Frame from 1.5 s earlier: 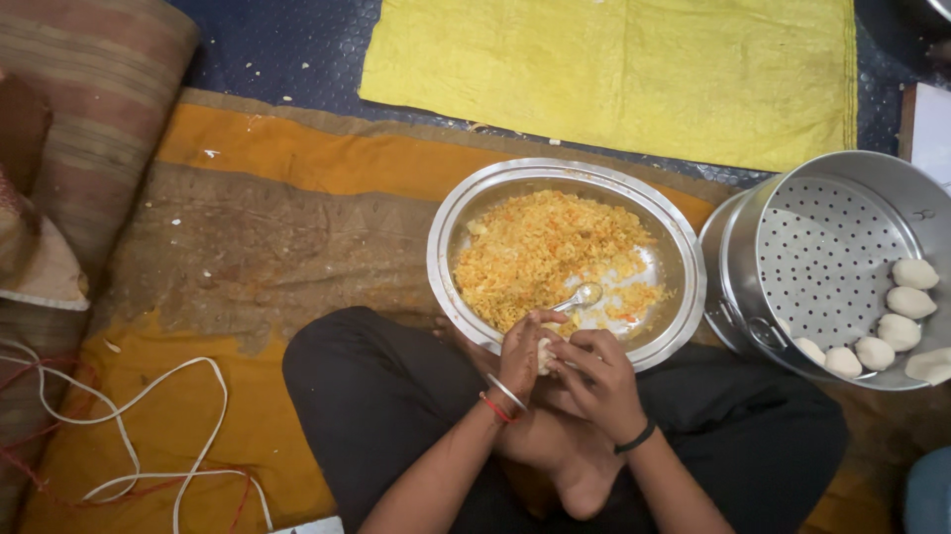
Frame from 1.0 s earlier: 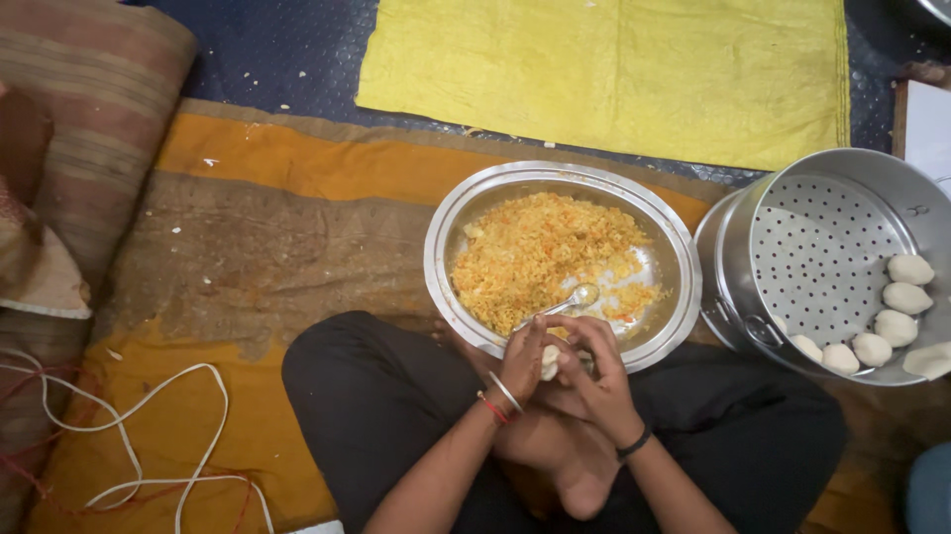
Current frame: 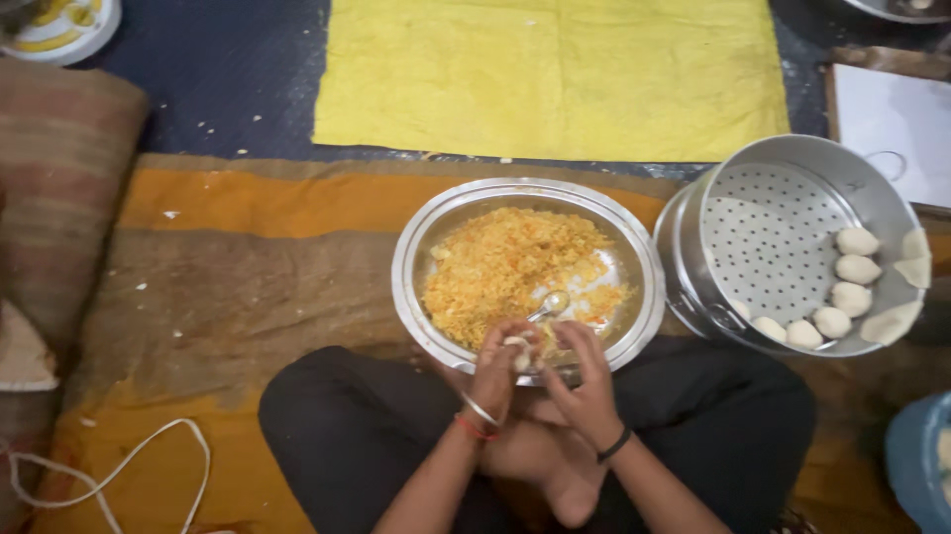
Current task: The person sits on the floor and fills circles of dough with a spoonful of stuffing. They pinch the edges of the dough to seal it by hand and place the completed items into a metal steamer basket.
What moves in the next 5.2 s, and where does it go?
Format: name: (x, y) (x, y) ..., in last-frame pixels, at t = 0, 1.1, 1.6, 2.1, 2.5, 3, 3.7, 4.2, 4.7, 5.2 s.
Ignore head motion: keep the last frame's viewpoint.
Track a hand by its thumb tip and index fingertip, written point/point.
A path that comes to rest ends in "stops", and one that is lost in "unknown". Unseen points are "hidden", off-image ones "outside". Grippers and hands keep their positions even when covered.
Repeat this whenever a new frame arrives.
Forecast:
stuffed dough dumpling: (523, 350) (841, 209) (845, 226) stops
dough circle dumpling: (889, 323) (889, 323) (889, 323) (899, 324) (906, 325) (915, 329) hidden hidden hidden hidden
left hand: (516, 338)/(523, 321) (496, 332)/(509, 317) (493, 319)/(503, 307) (499, 329)/(498, 309) (458, 451)/(462, 419) outside (213, 428)/(156, 430) (162, 233)/(33, 237) (30, 121)/outside outside
right hand: (535, 365)/(551, 322) (834, 197)/(855, 193) (852, 225)/(859, 229) (935, 331)/(931, 341) (901, 324)/(914, 315) (897, 328)/(908, 320) (872, 329)/(889, 325) unknown

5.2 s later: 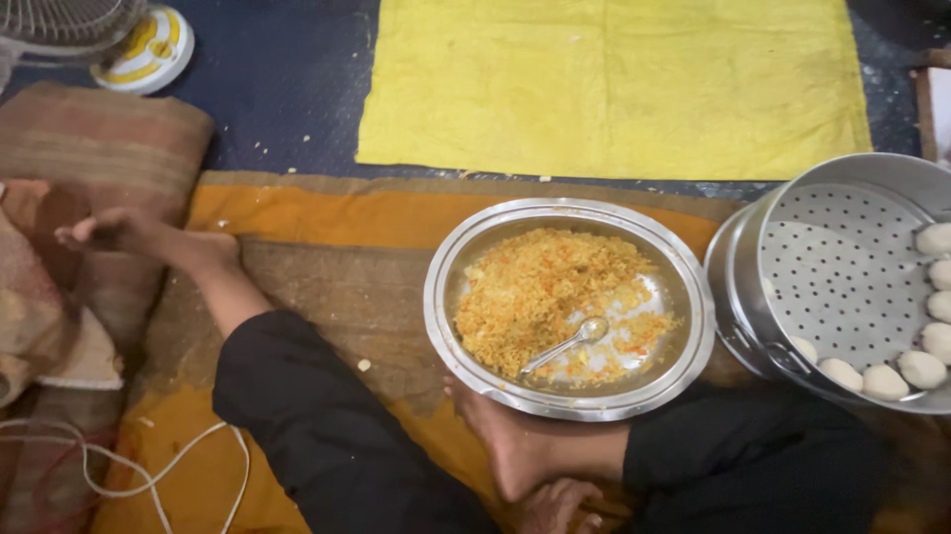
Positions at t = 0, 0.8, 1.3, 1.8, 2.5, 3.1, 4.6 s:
dough circle dumpling: hidden outside (674, 349) (550, 430) (507, 388) (500, 386) (554, 310)
metal spoon: (568, 344) (568, 344) (568, 344) (568, 344) (553, 357) (629, 321) (604, 312)
left hand: (133, 183)/(59, 219) (122, 160)/(84, 222) (143, 168)/(121, 217) (508, 379)/(526, 364) (135, 203)/(128, 227) (137, 155)/(85, 213) (175, 144)/(89, 210)
right hand: (823, 374)/(837, 371) (945, 394)/(948, 389) (717, 367)/(707, 352) (548, 401)/(533, 384) (571, 358)/(565, 348) (649, 308)/(654, 306) (622, 316)/(614, 309)

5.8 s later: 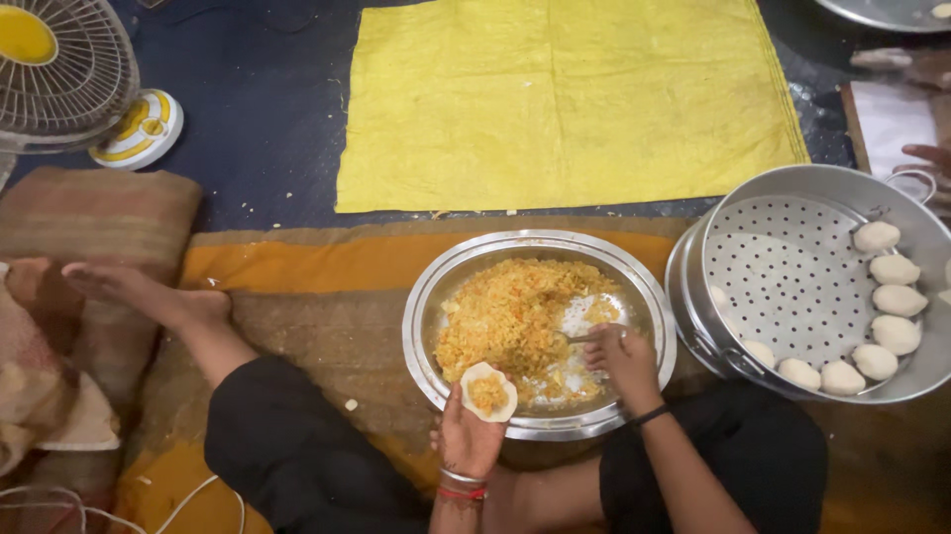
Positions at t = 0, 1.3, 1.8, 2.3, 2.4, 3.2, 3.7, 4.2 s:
dough circle dumpling: (487, 392) (499, 386) (532, 405) (529, 391) (529, 394) (521, 399) stops
metal spoon: (576, 340) (572, 360) (580, 350) stops
left hand: (155, 227)/(85, 289) (475, 370)/(497, 361) (518, 382)/(543, 380) (528, 383)/(532, 371) (530, 385)/(535, 376) (521, 389)/(531, 380) stops
right hand: (605, 328)/(591, 333) (577, 397)/(567, 361) (557, 404)/(548, 381) (552, 392)/(553, 374) (550, 395)/(552, 369) (545, 395)/(541, 382) (545, 395)/(540, 382) (538, 398)/(540, 383)

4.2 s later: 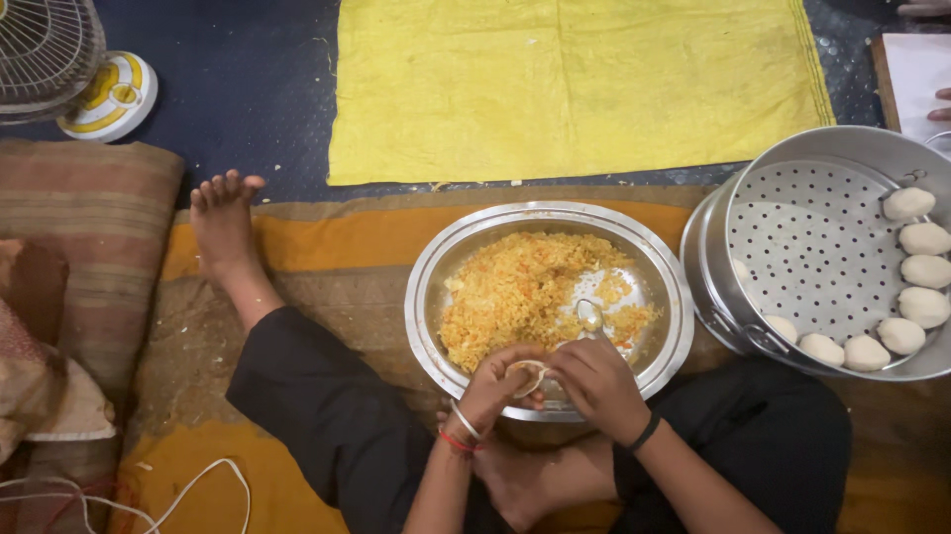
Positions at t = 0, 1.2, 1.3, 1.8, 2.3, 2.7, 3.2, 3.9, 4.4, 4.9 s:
dough circle dumpling: (529, 377) (534, 374) (535, 371) (542, 374) (545, 372) (544, 368) (544, 369) (548, 373) (544, 359) (544, 363)
left hand: (528, 367)/(542, 356) (534, 368)/(550, 358) (532, 367)/(543, 353) (538, 376)/(552, 359) (537, 376)/(550, 359) (533, 363)/(547, 355) (540, 368)/(552, 357) (535, 358)/(558, 354) (527, 354)/(539, 338) (529, 347)/(553, 345)

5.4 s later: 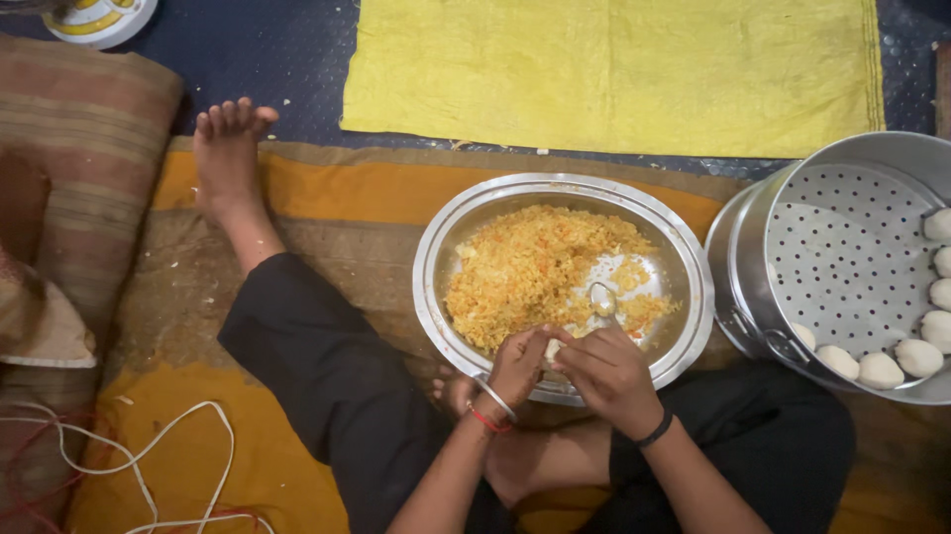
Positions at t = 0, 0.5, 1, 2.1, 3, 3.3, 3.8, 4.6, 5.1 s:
dough circle dumpling: (554, 352) (553, 350) (554, 344) (658, 317) (896, 202) stops
flat dough circle: hidden hidden hidden outside outside outside outside outside (574, 351)
left hand: (545, 329)/(569, 341) (546, 329)/(564, 339) (540, 335)/(564, 321) (559, 357)/(550, 304) (512, 305)/(501, 278) (516, 310)/(508, 280) (517, 308)/(512, 278) (504, 318)/(502, 297) (538, 336)/(578, 334)
right hand: (557, 366)/(561, 353) (560, 373)/(554, 358) (563, 353)/(569, 336) (688, 318)/(672, 294) (945, 212)/outside (940, 221)/(933, 199) outside outside (596, 343)/(594, 318)

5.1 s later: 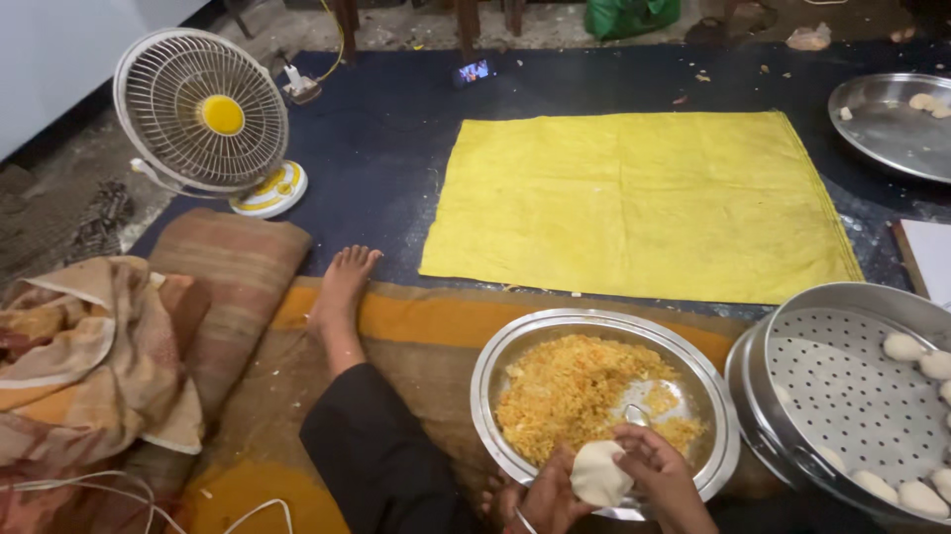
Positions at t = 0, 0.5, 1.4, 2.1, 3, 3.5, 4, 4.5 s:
flat dough circle: (600, 473) (580, 475) (593, 463) (592, 502) (571, 488) (566, 464) (568, 479) (589, 485)
left hand: (564, 447)/(601, 448) (575, 469)/(567, 435) (583, 478)/(585, 450) (555, 435)/(586, 432) (566, 455)/(585, 464) (560, 445)/(574, 454) (564, 446)/(567, 442) (539, 423)/(574, 418)
right hand: (619, 457)/(615, 433) (607, 465)/(598, 441) (630, 447)/(624, 422) (591, 507)/(581, 491) (595, 477)/(591, 463) (587, 466)/(586, 464) (586, 455)/(576, 453) (585, 469)/(575, 459)

